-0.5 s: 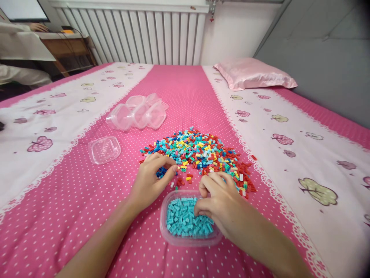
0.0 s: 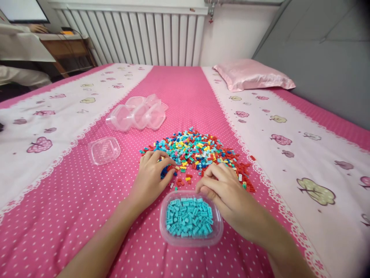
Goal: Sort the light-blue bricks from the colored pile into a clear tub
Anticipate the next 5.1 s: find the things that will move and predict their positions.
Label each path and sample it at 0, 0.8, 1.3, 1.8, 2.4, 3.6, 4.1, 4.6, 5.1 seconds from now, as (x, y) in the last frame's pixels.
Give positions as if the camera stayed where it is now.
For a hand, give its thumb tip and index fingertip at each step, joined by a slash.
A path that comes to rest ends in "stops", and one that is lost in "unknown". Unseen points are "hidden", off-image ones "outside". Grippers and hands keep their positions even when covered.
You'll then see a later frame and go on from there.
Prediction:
left hand: (173, 168)/(176, 167) (176, 163)/(180, 163) (179, 167)/(178, 167) (179, 166)/(179, 167) (179, 176)/(182, 178) (187, 192)/(184, 191) (189, 191)/(189, 191) (188, 187)/(187, 192) (188, 188)/(187, 192)
right hand: (201, 187)/(201, 198) (207, 168)/(206, 184) (207, 165)/(204, 180) (206, 167)/(205, 182) (198, 175)/(196, 183) (189, 191)/(191, 193) (199, 193)/(195, 194) (201, 204)/(198, 207) (203, 205)/(201, 207)

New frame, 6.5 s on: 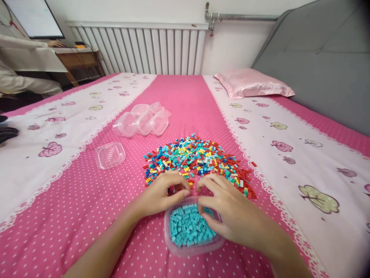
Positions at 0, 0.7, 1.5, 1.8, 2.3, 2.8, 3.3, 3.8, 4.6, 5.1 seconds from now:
left hand: (191, 192)/(190, 197) (190, 191)/(189, 196) (179, 176)/(184, 174) (176, 172)/(180, 162) (174, 171)/(179, 165) (178, 174)/(182, 169) (177, 175)/(184, 166) (178, 175)/(184, 169) (177, 176)/(185, 168) (188, 193)/(201, 175)
right hand: (203, 209)/(204, 214) (199, 207)/(205, 215) (193, 208)/(197, 211) (193, 207)/(196, 211) (193, 207)/(196, 211) (193, 208)/(197, 212) (192, 207)/(196, 211) (192, 207)/(196, 211) (192, 209)/(196, 212) (211, 174)/(204, 164)

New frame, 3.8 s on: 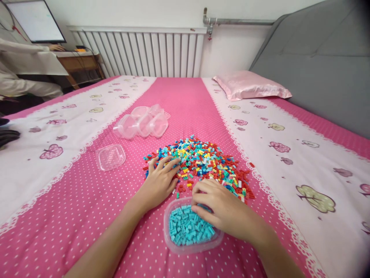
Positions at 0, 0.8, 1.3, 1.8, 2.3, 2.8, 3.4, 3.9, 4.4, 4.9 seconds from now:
clear tub of light-blue bricks: (193, 226) (193, 226) (193, 226) (193, 226) (193, 226) (193, 226) (193, 226) (193, 226) (186, 226) (181, 220)
small light-blue brick: hidden hidden (194, 170) (201, 179) (198, 205) hidden hidden hidden hidden hidden
left hand: (177, 176)/(184, 170) (177, 177)/(185, 170) (187, 193)/(199, 175) (190, 205)/(205, 185) (180, 176)/(186, 178) (165, 161)/(168, 163) (168, 165)/(173, 166) (155, 174)/(161, 175) (139, 196)/(146, 192) (161, 242)/(153, 198)
right hand: (191, 207)/(195, 211) (191, 209)/(195, 212) (209, 175)/(202, 165) (206, 178)/(202, 177) (203, 202)/(200, 204) (199, 214)/(202, 222) (201, 215)/(201, 216) (204, 179)/(198, 185) (214, 229)/(210, 194) (189, 234)/(198, 193)

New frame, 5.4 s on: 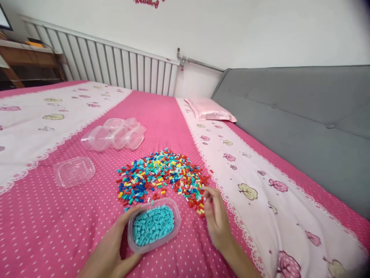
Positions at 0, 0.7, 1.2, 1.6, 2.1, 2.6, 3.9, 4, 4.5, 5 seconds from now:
clear tub of light-blue bricks: (154, 225) (159, 231) (167, 225) (168, 221) (168, 221) (168, 218) (161, 210) (161, 212) (162, 215) (163, 219)
left hand: (140, 242)/(140, 209) (142, 252)/(144, 215) (152, 242)/(155, 205) (153, 240)/(158, 202) (153, 239)/(158, 202) (153, 236)/(155, 200) (151, 225)/(150, 194) (151, 226)/(149, 194) (150, 231)/(150, 198) (150, 236)/(151, 200)
right hand: (206, 201)/(202, 189) (202, 196)/(200, 196) (169, 212)/(170, 215) (169, 211)/(168, 211) (174, 208)/(170, 210) (182, 202)/(174, 204) (185, 198)/(182, 193) (185, 198)/(182, 193) (188, 198)/(184, 197) (186, 200)/(185, 197)

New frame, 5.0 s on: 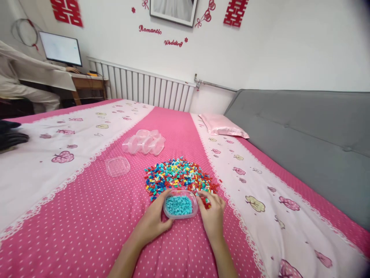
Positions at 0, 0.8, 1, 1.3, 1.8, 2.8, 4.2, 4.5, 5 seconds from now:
clear tub of light-blue bricks: (180, 205) (178, 206) (177, 208) (175, 205) (173, 205) (169, 199) (174, 201) stops
left hand: (169, 217)/(171, 191) (168, 219)/(171, 191) (165, 220)/(169, 191) (165, 220)/(167, 191) (161, 221)/(164, 190) (159, 210)/(159, 185) (162, 216)/(165, 189) stops
right hand: (198, 195)/(197, 193) (188, 201)/(185, 201) (187, 200)/(184, 200) (185, 199)/(182, 202) (182, 196)/(178, 197) (210, 185)/(204, 183) (191, 186)/(190, 182) (181, 189)/(180, 191) (180, 191)/(178, 194)

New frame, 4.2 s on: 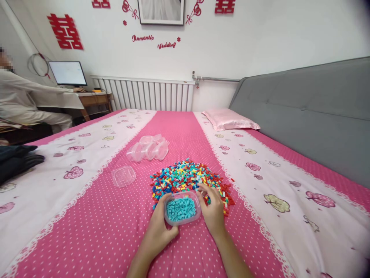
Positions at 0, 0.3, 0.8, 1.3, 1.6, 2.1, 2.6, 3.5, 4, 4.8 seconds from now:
clear tub of light-blue bricks: (182, 208) (183, 211) (182, 212) (181, 210) (181, 210) (172, 201) stops
left hand: (171, 226)/(172, 196) (173, 227)/(173, 196) (173, 227)/(173, 197) (172, 226)/(172, 196) (173, 226)/(172, 196) (167, 214)/(160, 192) stops
right hand: (199, 192)/(197, 187) (188, 196)/(188, 198) (188, 198)/(186, 201) (192, 198)/(186, 196) (191, 198)/(185, 198) (216, 192)/(211, 186) (198, 189)/(196, 184) (196, 189)/(196, 185) (196, 190)/(196, 186) (197, 192)/(196, 190)

